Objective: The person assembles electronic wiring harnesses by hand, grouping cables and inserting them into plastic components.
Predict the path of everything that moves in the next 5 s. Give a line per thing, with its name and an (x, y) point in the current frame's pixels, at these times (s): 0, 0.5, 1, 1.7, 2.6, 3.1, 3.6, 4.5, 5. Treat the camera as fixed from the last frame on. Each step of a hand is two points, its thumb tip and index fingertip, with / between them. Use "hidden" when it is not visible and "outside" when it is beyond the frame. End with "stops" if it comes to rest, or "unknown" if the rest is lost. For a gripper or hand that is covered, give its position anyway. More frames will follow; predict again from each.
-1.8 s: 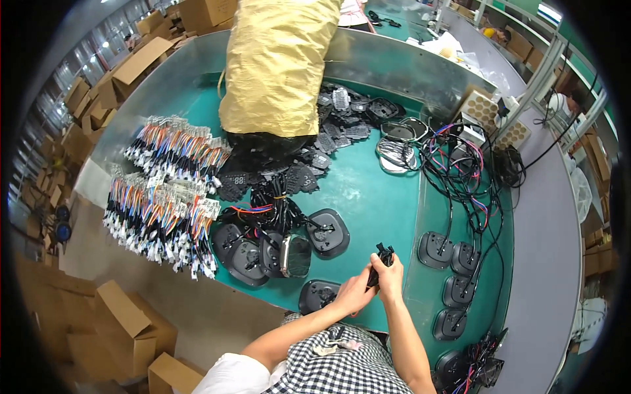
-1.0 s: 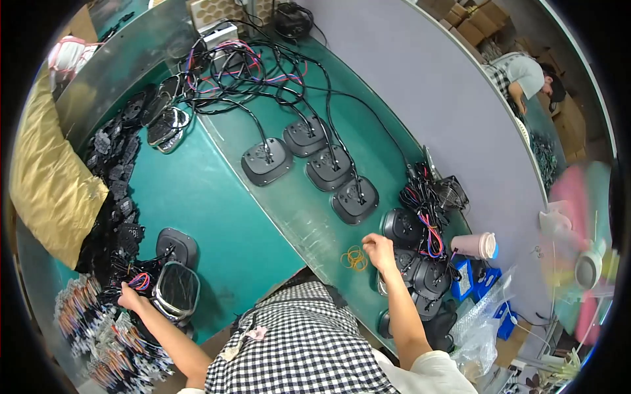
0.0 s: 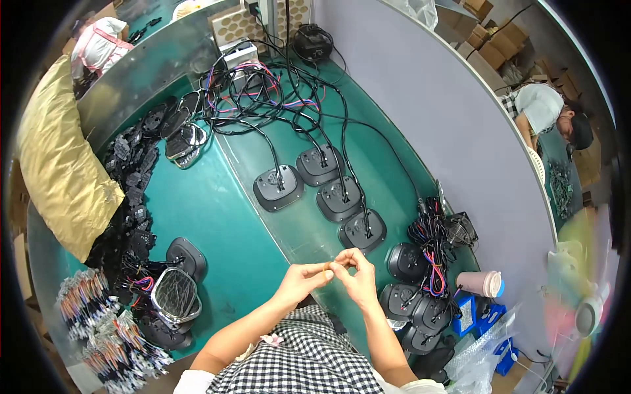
black plastic housing with cable: (278, 187) (278, 187) (278, 187) (286, 190) (189, 344) (231, 307) (235, 290) (215, 309) (213, 296)
yellow rubber band: (328, 266) (310, 252) (295, 257) hidden hidden hidden hidden hidden hidden
left hand: (334, 283)/(332, 266) (297, 250)/(301, 258) (291, 251)/(288, 251) (267, 133)/(270, 137) (170, 304)/(165, 297) (190, 267)/(209, 252) (195, 254)/(200, 254) (204, 258)/(203, 235) (227, 259)/(226, 250)
right hand: (334, 265)/(339, 260) (321, 255)/(321, 252) (301, 265)/(295, 264) (324, 213)/(327, 190) (321, 264)/(311, 228) (234, 283)/(223, 275) (251, 277)/(258, 267) (192, 219)/(201, 235) (186, 221)/(186, 223)

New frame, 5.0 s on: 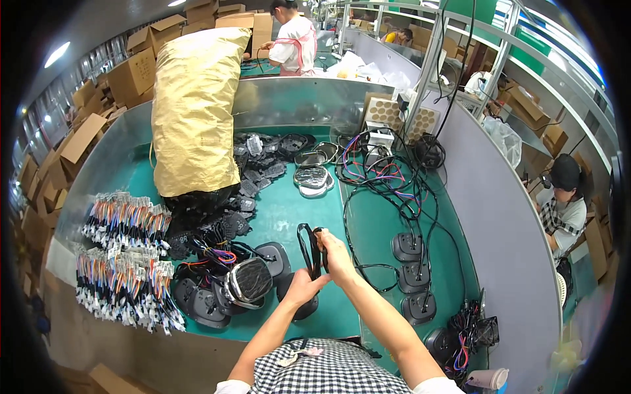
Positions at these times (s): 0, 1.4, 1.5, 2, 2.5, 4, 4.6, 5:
black plastic housing with cable: (299, 296) (305, 300) (298, 294) (297, 299) (302, 309) (293, 291) (304, 306) (307, 302)
left hand: (330, 275)/(327, 270) (326, 279)/(323, 270) (335, 282)/(331, 273) (283, 256)/(295, 263) (315, 274)/(318, 259) (255, 257)/(261, 265) (318, 281)/(324, 269) (326, 283)/(320, 265)
right hand: (322, 230)/(312, 233) (318, 219)/(316, 225) (316, 213)/(313, 218) (329, 291)/(329, 290) (331, 241)/(337, 242) (348, 293)/(356, 290) (333, 230)/(331, 234) (317, 238)/(315, 241)

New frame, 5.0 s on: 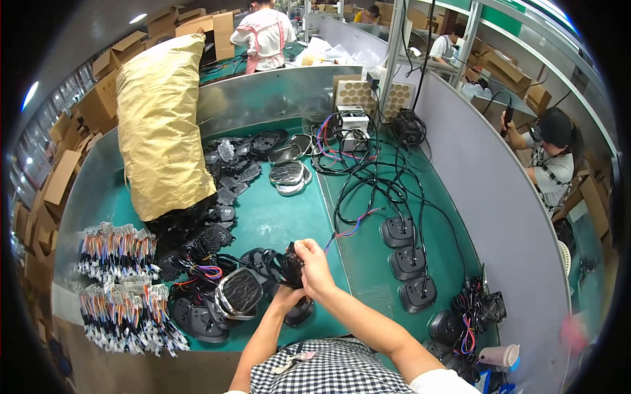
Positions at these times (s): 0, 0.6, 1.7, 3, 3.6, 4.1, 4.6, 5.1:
black plastic housing with cable: (298, 308) (279, 300) (289, 317) (294, 319) (295, 312) (286, 322) (288, 316) (288, 315)
left hand: (315, 285)/(307, 267) (228, 278)/(243, 288) (307, 294)/(309, 281) (292, 281)/(306, 281) (282, 277)/(289, 268) (298, 287)/(304, 289) (305, 292)/(312, 282) (306, 289)/(313, 283)
right hand: (296, 242)/(295, 245) (384, 236)/(383, 229) (308, 277)/(305, 271) (307, 275)/(300, 257) (331, 269)/(329, 255) (358, 258)/(348, 234) (311, 254)/(311, 255) (305, 259)/(301, 237)

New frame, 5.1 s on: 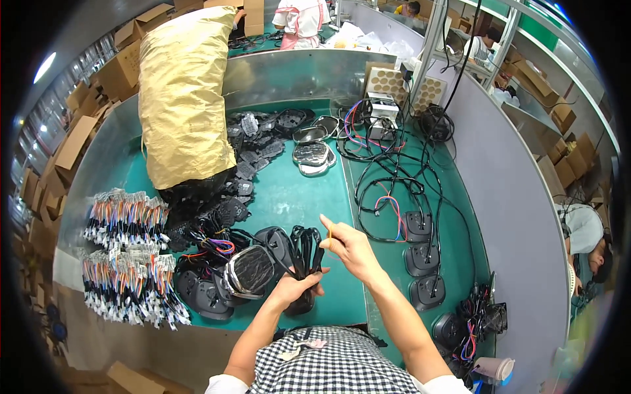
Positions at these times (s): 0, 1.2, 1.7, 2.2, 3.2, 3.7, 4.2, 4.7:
black plastic housing with cable: (299, 299) (304, 295) (305, 293) (311, 293) (303, 293) (304, 296) (302, 294) (293, 296)
yellow rubber band: (329, 236) (338, 236) hidden hidden hidden (338, 267) (341, 272) (329, 289)
left hand: (320, 274)/(327, 269) (325, 272)/(330, 259) (314, 261)/(320, 266) (292, 250)/(298, 253) (321, 266)/(325, 267) (330, 279)/(332, 278) (335, 286)/(333, 287) (334, 300)/(334, 298)
right hand: (324, 243)/(322, 220) (338, 220)/(333, 216) (336, 216)/(335, 206) (326, 275)/(313, 267) (346, 259)/(343, 240) (336, 264)/(326, 253) (331, 281)/(322, 258) (317, 300)/(329, 260)

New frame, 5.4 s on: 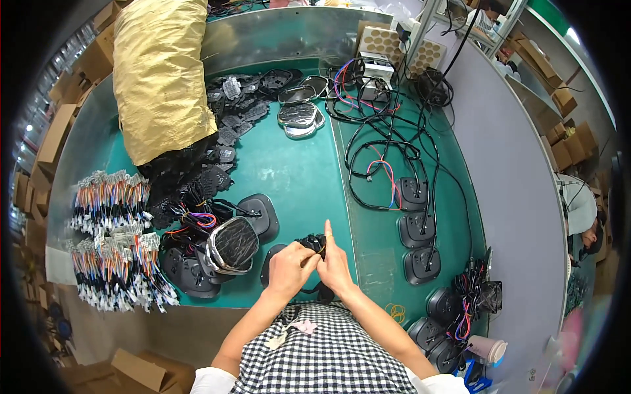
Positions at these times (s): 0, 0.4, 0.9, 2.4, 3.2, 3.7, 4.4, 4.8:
black plastic housing with cable: (279, 268) (280, 267) (289, 267) (291, 268) (286, 282) (291, 274) (236, 239) (189, 276)
yellow rubber band: (317, 253) (315, 252) (298, 262) (315, 248) (279, 243) (272, 240) (145, 211) (152, 223)
yellow rubber band: hidden hidden hidden hidden hidden hidden (390, 310) (404, 295)
left hand: (317, 256)/(314, 251) (312, 262)/(307, 266) (283, 254)/(280, 255) (330, 264)/(315, 232) (290, 262)/(292, 259) (283, 257)/(288, 249) (141, 220)/(149, 207) (158, 227)/(154, 222)
right hand: (317, 253)/(331, 220) (311, 259)/(316, 236) (314, 264)/(316, 251) (311, 227)/(316, 219) (288, 246)/(291, 241) (317, 253)/(318, 246) (392, 308)/(394, 306) (400, 294)/(403, 290)

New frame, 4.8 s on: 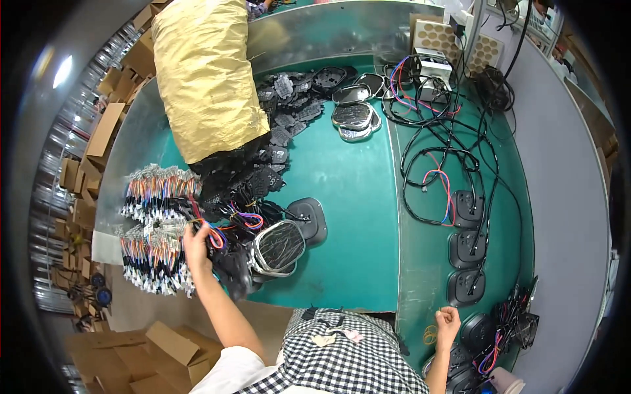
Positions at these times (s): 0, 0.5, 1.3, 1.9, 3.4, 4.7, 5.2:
black plastic housing with cable: (233, 273) (241, 270) (245, 280) stops
black plastic housing with cable: (467, 209) (467, 209) (467, 209) (467, 209) (317, 292) (347, 268) (333, 259)
yellow rubber band: (200, 222) (220, 200) hidden hidden hidden hidden hidden
yellow rubber band: (442, 316) (418, 262) (414, 268) (423, 317) hidden hidden hidden
left hand: (206, 226)/(202, 220) (224, 201)/(212, 198) (402, 250)/(402, 257) (428, 315)/(426, 311) (325, 254)/(331, 230) (352, 219)/(362, 219) (330, 196)/(331, 210)
right hand: (438, 314)/(443, 310) (427, 260)/(429, 257) (429, 278)/(420, 276) (421, 320)/(417, 317) (520, 358)/(525, 343) (362, 267)/(368, 268) (395, 287)/(401, 280)

